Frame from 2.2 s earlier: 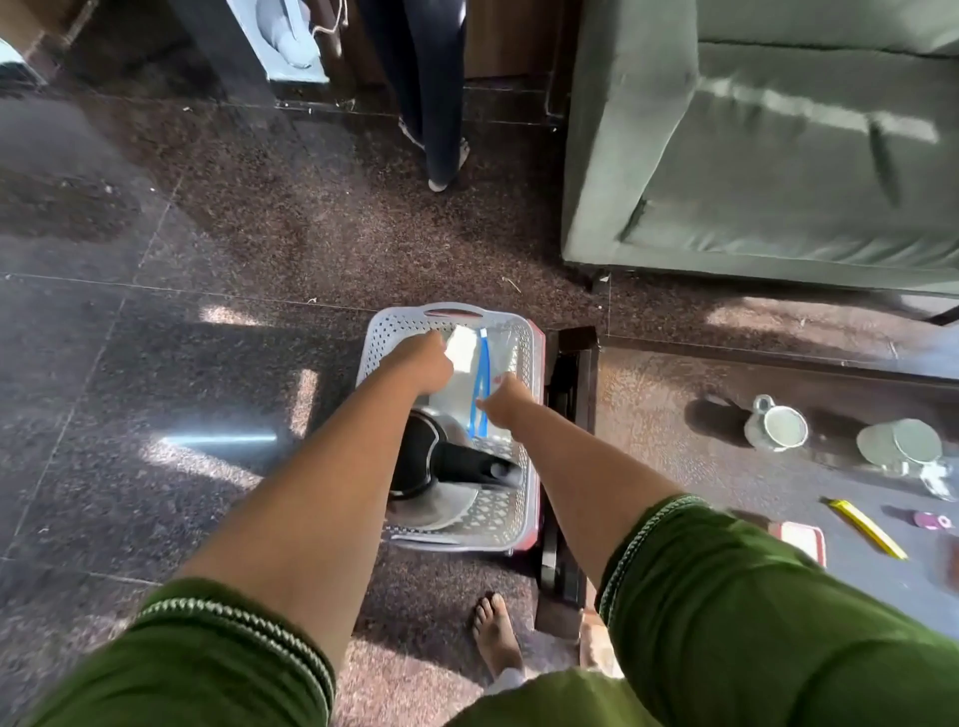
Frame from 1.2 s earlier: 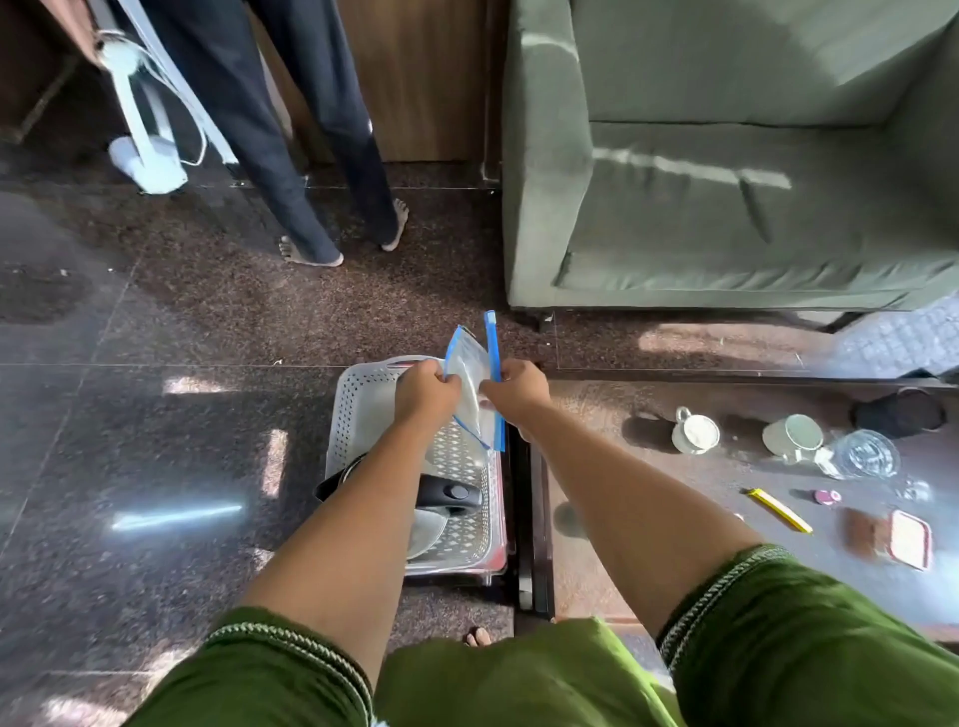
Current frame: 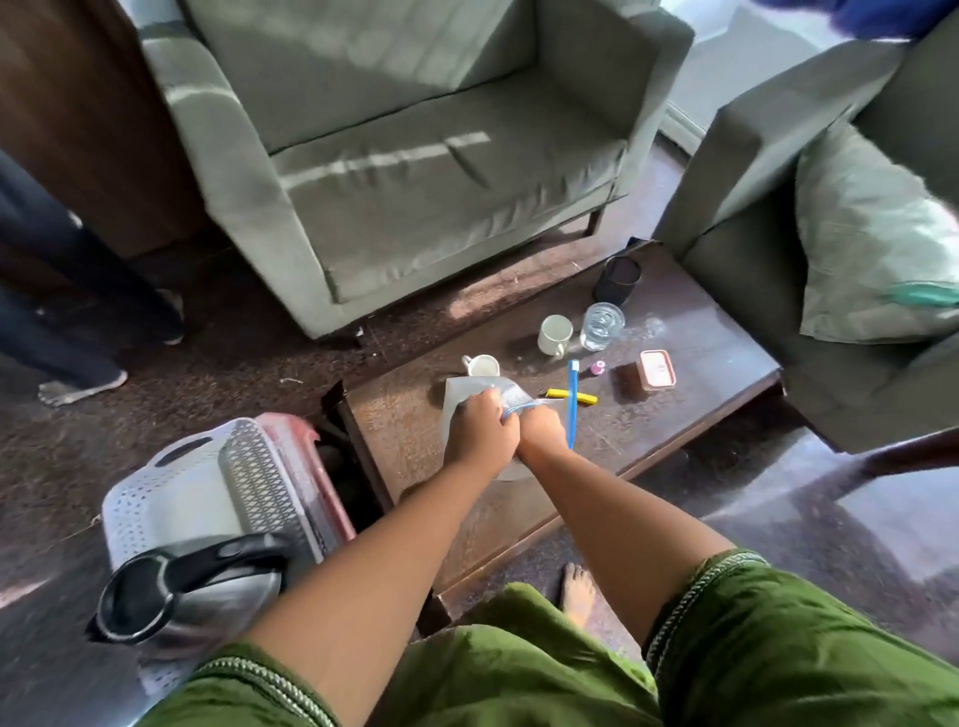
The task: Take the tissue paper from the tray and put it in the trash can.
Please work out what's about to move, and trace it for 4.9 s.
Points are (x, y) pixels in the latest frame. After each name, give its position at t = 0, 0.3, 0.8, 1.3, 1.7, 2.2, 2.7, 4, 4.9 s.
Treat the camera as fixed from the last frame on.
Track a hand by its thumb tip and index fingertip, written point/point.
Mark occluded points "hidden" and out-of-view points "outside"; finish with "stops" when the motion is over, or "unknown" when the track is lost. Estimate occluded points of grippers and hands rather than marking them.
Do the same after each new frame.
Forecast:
clear zip bag with blue seal: (487, 412) (554, 387) (521, 410) (461, 428) (432, 439) (322, 427) (184, 485) (204, 499) (204, 499)
white tissue paper: (472, 397) (542, 364) (518, 405) (486, 405) (512, 376) (418, 373) (263, 429) (362, 356) (656, 249)
left hand: (503, 413)/(498, 424) (571, 387)/(561, 395) (473, 381)/(465, 401) (385, 422)/(382, 427) (364, 434)/(344, 430) (261, 411)/(254, 415) (157, 505)/(115, 479) (356, 356)/(338, 359) (637, 252)/(630, 253)
right hand: (517, 423)/(511, 432) (565, 390)/(558, 401) (525, 390)/(520, 399) (517, 405)/(508, 397) (527, 373)/(531, 362) (429, 378)/(436, 371) (277, 433)/(282, 424) (377, 350)/(381, 338) (685, 250)/(671, 242)

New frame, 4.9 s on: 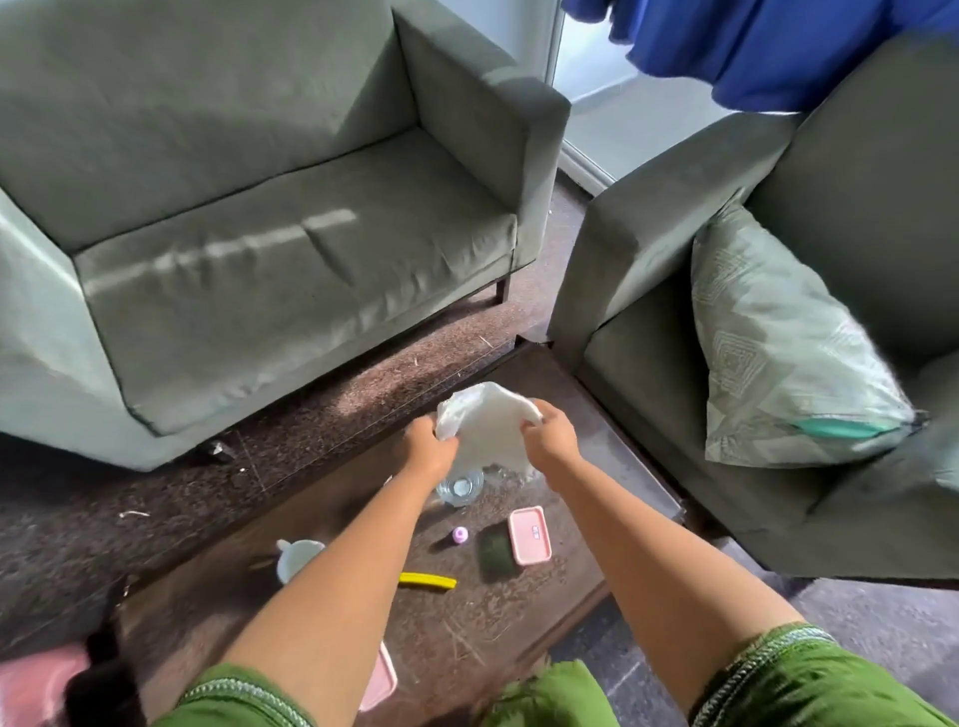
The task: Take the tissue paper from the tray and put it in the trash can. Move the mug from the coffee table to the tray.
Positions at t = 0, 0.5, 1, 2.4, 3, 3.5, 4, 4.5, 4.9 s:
white tissue paper: (489, 426) (485, 381) (488, 391) (486, 398) stops
white mug: (300, 561) (300, 561) (300, 561) (300, 561) (300, 561) (300, 561) (296, 564) (297, 563) (248, 584)
left hand: (459, 435)/(455, 431) (464, 387)/(470, 387) (467, 398)/(472, 401) (478, 398)/(449, 373) (361, 484)/(321, 458) (243, 636)/(252, 628) (278, 588)/(263, 579) (299, 594)/(284, 574) (238, 603)/(234, 601)
right hand: (525, 424)/(512, 409) (518, 394)/(499, 375) (512, 400)/(501, 402) (488, 405)/(497, 375) (407, 469)/(404, 418) (299, 592)/(302, 533) (306, 556)/(298, 534) (315, 565)/(299, 540) (262, 577)/(251, 568)

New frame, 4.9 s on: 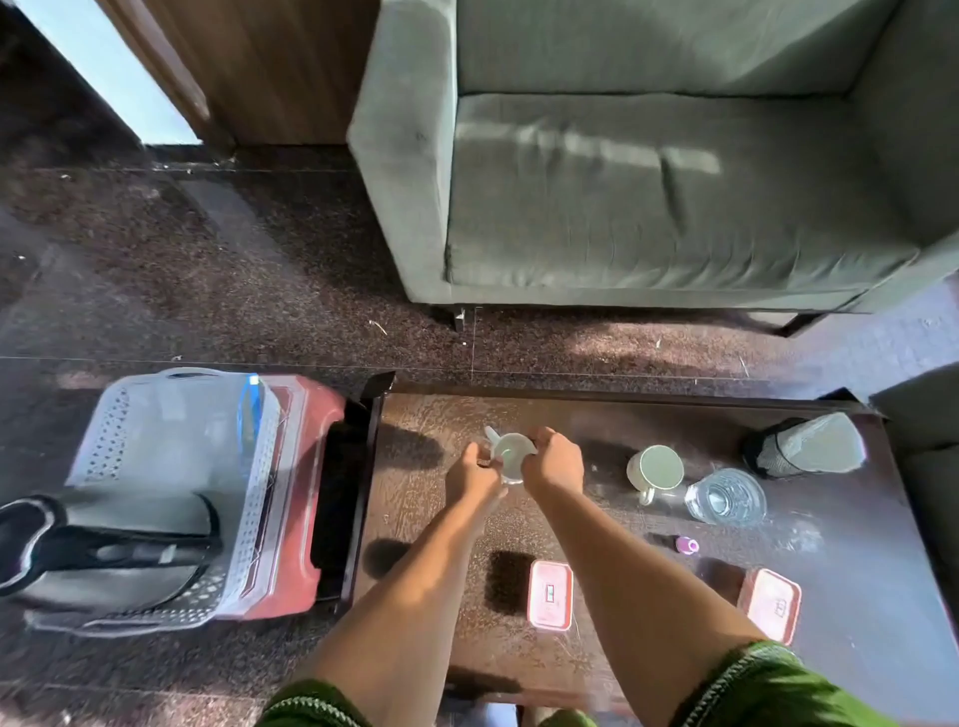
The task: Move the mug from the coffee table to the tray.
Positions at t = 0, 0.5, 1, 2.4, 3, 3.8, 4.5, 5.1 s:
white mug: (511, 454) (357, 485) (165, 461) (150, 417) (122, 436) (155, 409) stops
left hand: (497, 464)/(495, 461) (328, 500)/(320, 502) (132, 471)/(85, 442) (116, 405)/(122, 400) (91, 424)/(95, 424) (122, 403)/(130, 408) (158, 384)/(155, 359) (499, 526)/(488, 478)
right hand: (537, 460)/(525, 444) (382, 482)/(363, 452) (167, 456)/(175, 434) (202, 468)/(201, 410) (176, 476)/(160, 410) (149, 430)/(167, 385) (250, 414)/(262, 406) (570, 534)/(597, 520)

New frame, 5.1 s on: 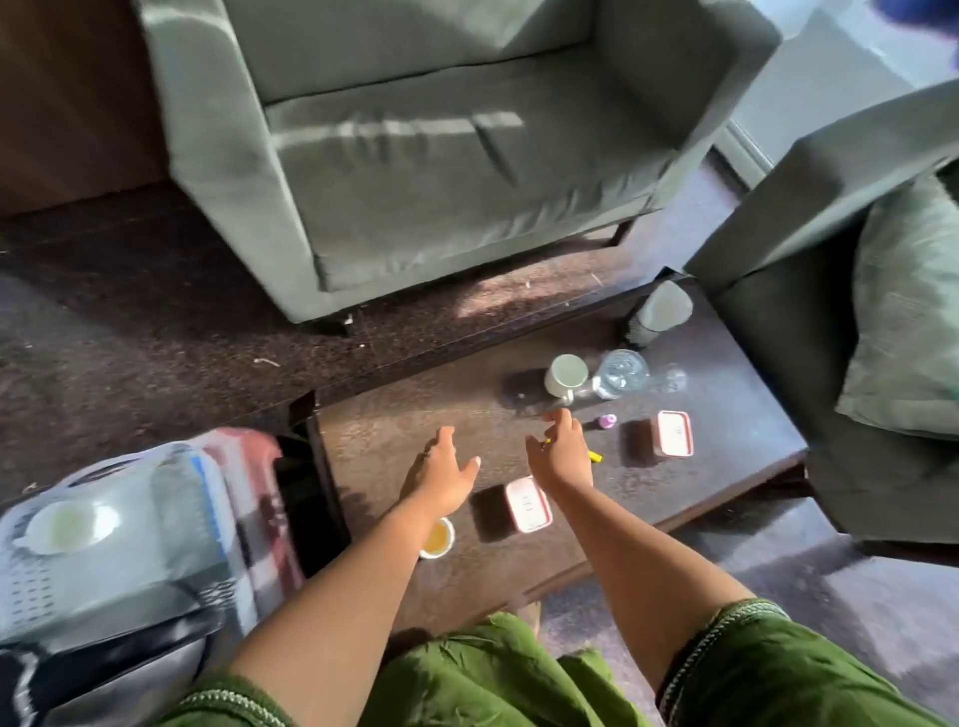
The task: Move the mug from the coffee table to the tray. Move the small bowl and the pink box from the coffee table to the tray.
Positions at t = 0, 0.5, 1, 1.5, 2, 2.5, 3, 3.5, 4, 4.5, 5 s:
pale green mug: (566, 376) (566, 376) (556, 387) (453, 413) (199, 486) (140, 498) (138, 497) (125, 506) stops
left hand: (477, 457)/(451, 428) (560, 395)/(543, 368) (547, 400)/(521, 373) (424, 424)/(430, 409) (151, 524)/(145, 529) (64, 547)/(75, 519) (63, 549)/(79, 516) (63, 548)/(82, 514) (123, 502)/(117, 478) (377, 507)/(382, 494) (415, 537)/(415, 539)
right hand: (531, 439)/(545, 421) (589, 395)/(581, 358) (569, 388)/(558, 366) (445, 437)/(458, 392) (180, 537)/(172, 469) (98, 539)/(129, 467) (128, 523)/(124, 482) (133, 500)/(83, 485) (180, 481)/(170, 447) (444, 505)/(432, 477) (449, 534)/(438, 519)

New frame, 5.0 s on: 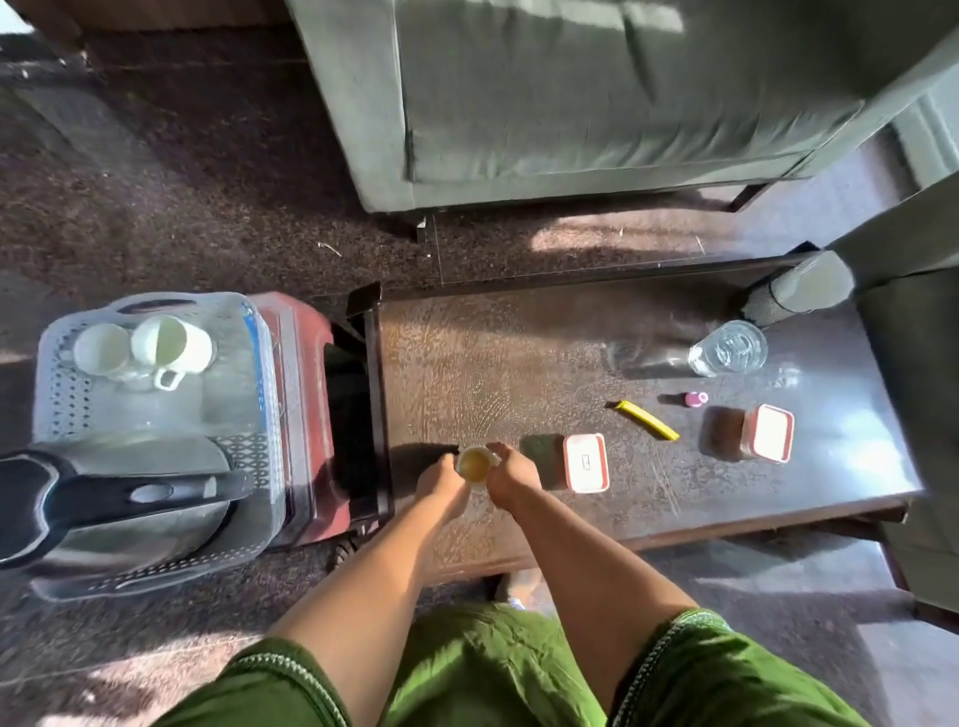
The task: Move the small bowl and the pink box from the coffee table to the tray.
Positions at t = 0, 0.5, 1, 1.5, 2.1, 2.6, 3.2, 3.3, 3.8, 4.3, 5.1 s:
small white bowl with orange inside: (475, 465) (341, 383) (218, 336) stops
pink lidded box: (586, 463) (586, 463) (586, 463) (586, 463) (586, 463) (585, 459) (584, 454) (584, 445) (474, 357) (205, 299) (96, 405)
left hand: (456, 463)/(453, 465) (296, 385)/(305, 375) (163, 353)/(173, 336) (196, 373)/(200, 340) (301, 350)/(290, 323) (576, 452)/(567, 417) (576, 457)/(570, 437) (574, 446)/(568, 433) (434, 356)/(429, 351) (109, 309)/(130, 300) (18, 436)/(55, 423)
right hand: (493, 470)/(482, 451) (353, 383)/(347, 370) (224, 328)/(217, 315) (237, 326)/(235, 323) (370, 347)/(376, 330) (612, 472)/(626, 466) (616, 474)/(613, 469) (617, 470)/(612, 454) (512, 353)/(505, 358) (230, 297)/(234, 288) (131, 409)/(126, 402)

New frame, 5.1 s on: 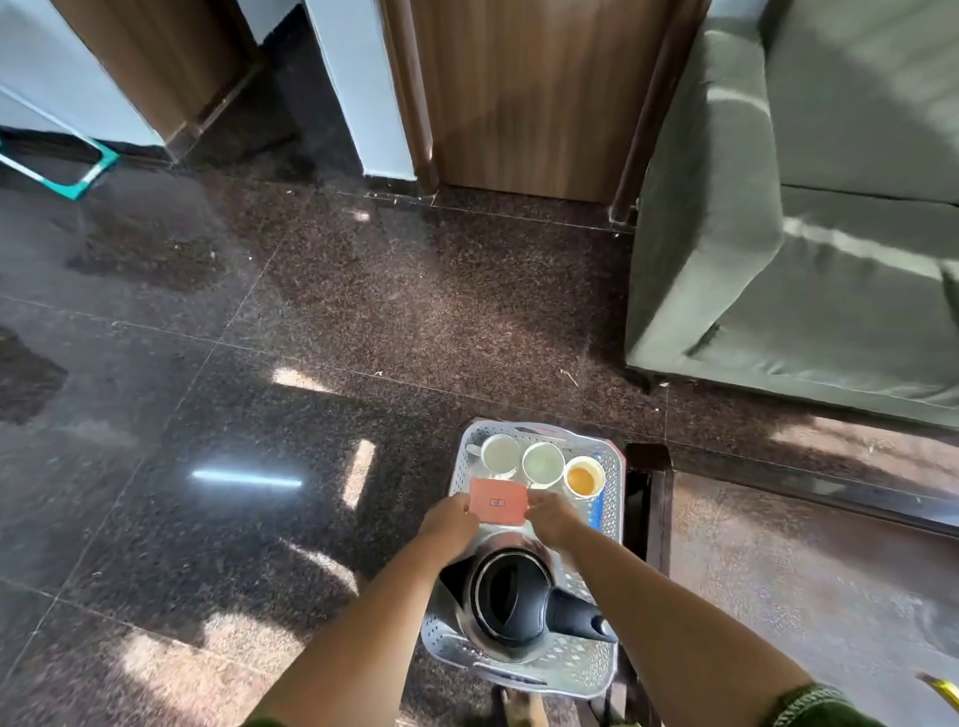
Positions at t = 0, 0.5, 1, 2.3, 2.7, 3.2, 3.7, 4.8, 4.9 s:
left hand: (467, 515)/(475, 508) (476, 521)/(478, 511) (490, 465)/(478, 465) outside outside outside outside outside outside
right hand: (531, 519)/(515, 506) (507, 517)/(508, 516) (552, 484)/(552, 489) outside outside outside outside outside outside

